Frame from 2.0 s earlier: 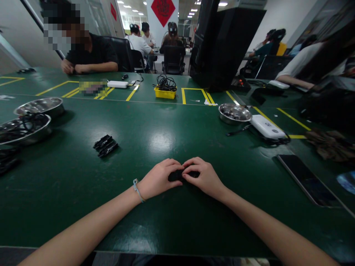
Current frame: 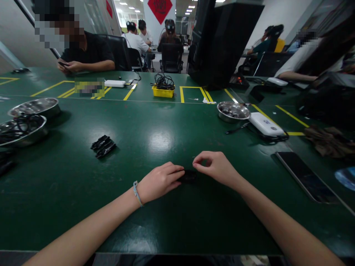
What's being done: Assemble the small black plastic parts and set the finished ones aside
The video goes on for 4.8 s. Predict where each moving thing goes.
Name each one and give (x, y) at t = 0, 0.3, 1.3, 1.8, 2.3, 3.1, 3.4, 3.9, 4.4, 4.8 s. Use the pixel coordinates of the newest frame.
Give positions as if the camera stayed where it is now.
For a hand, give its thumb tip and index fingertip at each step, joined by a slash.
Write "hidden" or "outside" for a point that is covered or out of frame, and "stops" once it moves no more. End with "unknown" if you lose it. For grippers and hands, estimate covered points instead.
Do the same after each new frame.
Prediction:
small black plastic assembly: (185, 177) (182, 174) (183, 175) (182, 175) (184, 174) (183, 174) (182, 171) stops
right hand: (195, 166)/(193, 167) (186, 175)/(185, 176) (186, 175)/(184, 178) (186, 176)/(185, 178) (195, 156)/(193, 156) (195, 160)/(195, 161) (191, 167)/(189, 168) (187, 171)/(186, 174) (187, 172)/(184, 174) (187, 176)/(183, 173)

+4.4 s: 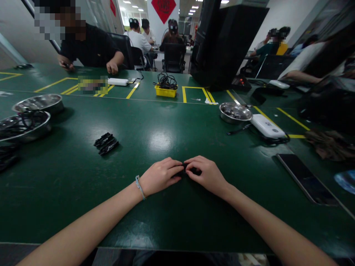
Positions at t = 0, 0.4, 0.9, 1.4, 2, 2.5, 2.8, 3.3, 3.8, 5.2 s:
small black plastic assembly: (184, 169) (184, 169) (163, 160) (95, 162) (102, 158) (108, 154) stops
small black plastic assembly: (104, 140) (104, 140) (104, 140) (104, 140) (113, 137) (173, 148) (187, 158) (186, 158) (182, 156) (187, 170)
left hand: (181, 177)/(184, 170) (180, 176)/(183, 168) (159, 168)/(164, 160) (107, 164)/(109, 155) (121, 144)/(116, 136) (179, 164)/(178, 148) (182, 165)/(190, 160) (182, 161)/(184, 150) (179, 159)/(181, 150) (183, 176)/(189, 165)
right hand: (189, 171)/(186, 173) (190, 174)/(185, 171) (168, 165)/(165, 163) (138, 164)/(134, 153) (174, 168)/(167, 160) (193, 165)/(190, 154) (193, 162)/(191, 156) (188, 167)/(187, 162) (191, 167)/(189, 157) (195, 167)/(194, 167)

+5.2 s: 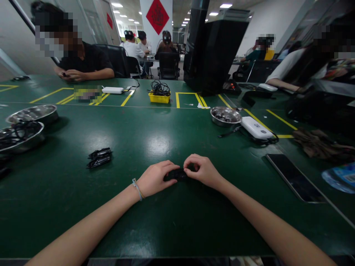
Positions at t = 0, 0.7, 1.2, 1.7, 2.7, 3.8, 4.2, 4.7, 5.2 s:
left hand: (175, 181)/(180, 169) (175, 181)/(181, 170) (176, 180)/(182, 169) (175, 180)/(183, 172) (176, 180)/(182, 172) (177, 180)/(183, 173) (177, 181)/(182, 173) (177, 181)/(183, 173) (176, 170)/(179, 173)
right hand: (186, 171)/(185, 171) (181, 175)/(181, 176) (181, 176)/(180, 177) (180, 176)/(179, 178) (213, 177)/(211, 179) (183, 175)/(182, 176) (183, 175)/(182, 176) (203, 181)/(200, 180) (198, 166)/(197, 168)

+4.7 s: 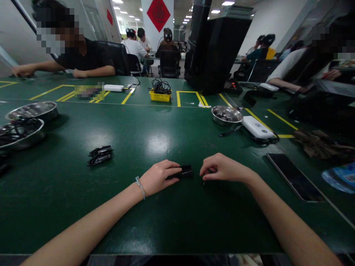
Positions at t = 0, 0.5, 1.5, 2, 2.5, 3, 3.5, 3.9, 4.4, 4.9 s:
small black plastic assembly: (182, 171) (182, 170) (140, 127) (154, 136) (166, 149) (181, 169) stops
left hand: (178, 179)/(184, 171) (177, 168)/(180, 171) (135, 130)/(137, 129) (149, 139)/(151, 137) (163, 153)/(164, 149) (178, 179)/(182, 171) stops
right hand: (204, 180)/(201, 178) (199, 165)/(198, 166) (166, 133)/(166, 131) (172, 129)/(173, 125) (184, 139)/(185, 140) (188, 162)/(187, 164) (184, 171)/(182, 172) (183, 173)/(182, 175) (183, 174)/(183, 176) (191, 170)/(190, 168)

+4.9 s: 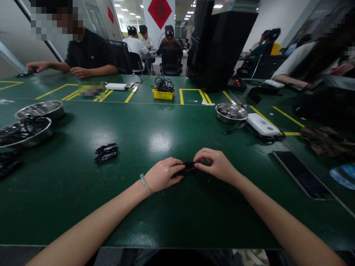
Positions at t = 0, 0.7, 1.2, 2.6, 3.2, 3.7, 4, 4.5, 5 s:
small black plastic assembly: (186, 168) (187, 168) (187, 169) (185, 166) (188, 165) (229, 158) (242, 156) (238, 156) (250, 145)
left hand: (181, 176)/(186, 169) (183, 176)/(186, 168) (183, 177)/(187, 169) (180, 172)/(185, 165) (182, 172)/(186, 165) (221, 164)/(226, 160) (236, 160)/(238, 157) (231, 157)/(237, 152) (174, 153)/(177, 142)
right hand: (197, 167)/(195, 165) (208, 183)/(207, 184) (192, 168)/(190, 171) (192, 171)/(187, 168) (193, 170)/(188, 168) (231, 164)/(226, 159) (241, 161)/(240, 155) (234, 154)/(232, 154) (247, 146)/(247, 148)

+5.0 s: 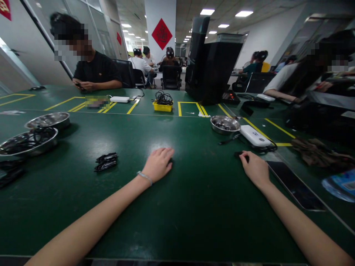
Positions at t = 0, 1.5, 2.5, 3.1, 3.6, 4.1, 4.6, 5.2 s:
small black plastic assembly: (106, 158) (178, 169) (174, 171) (179, 187) (178, 185) (178, 185) (182, 186) (184, 189)
left hand: (171, 162)/(174, 152) (174, 172)/(176, 160) (172, 174)/(172, 165) (176, 192)/(182, 180) (178, 193)/(182, 182) (178, 194)/(182, 182) (178, 193)/(186, 184) (178, 195)/(185, 188)
right hand: (241, 156)/(241, 158) (183, 176)/(183, 168) (186, 180)/(186, 181) (193, 179)/(193, 180) (181, 185)/(180, 185) (182, 186)/(181, 187) (182, 187)/(180, 188) (183, 172)/(181, 171)

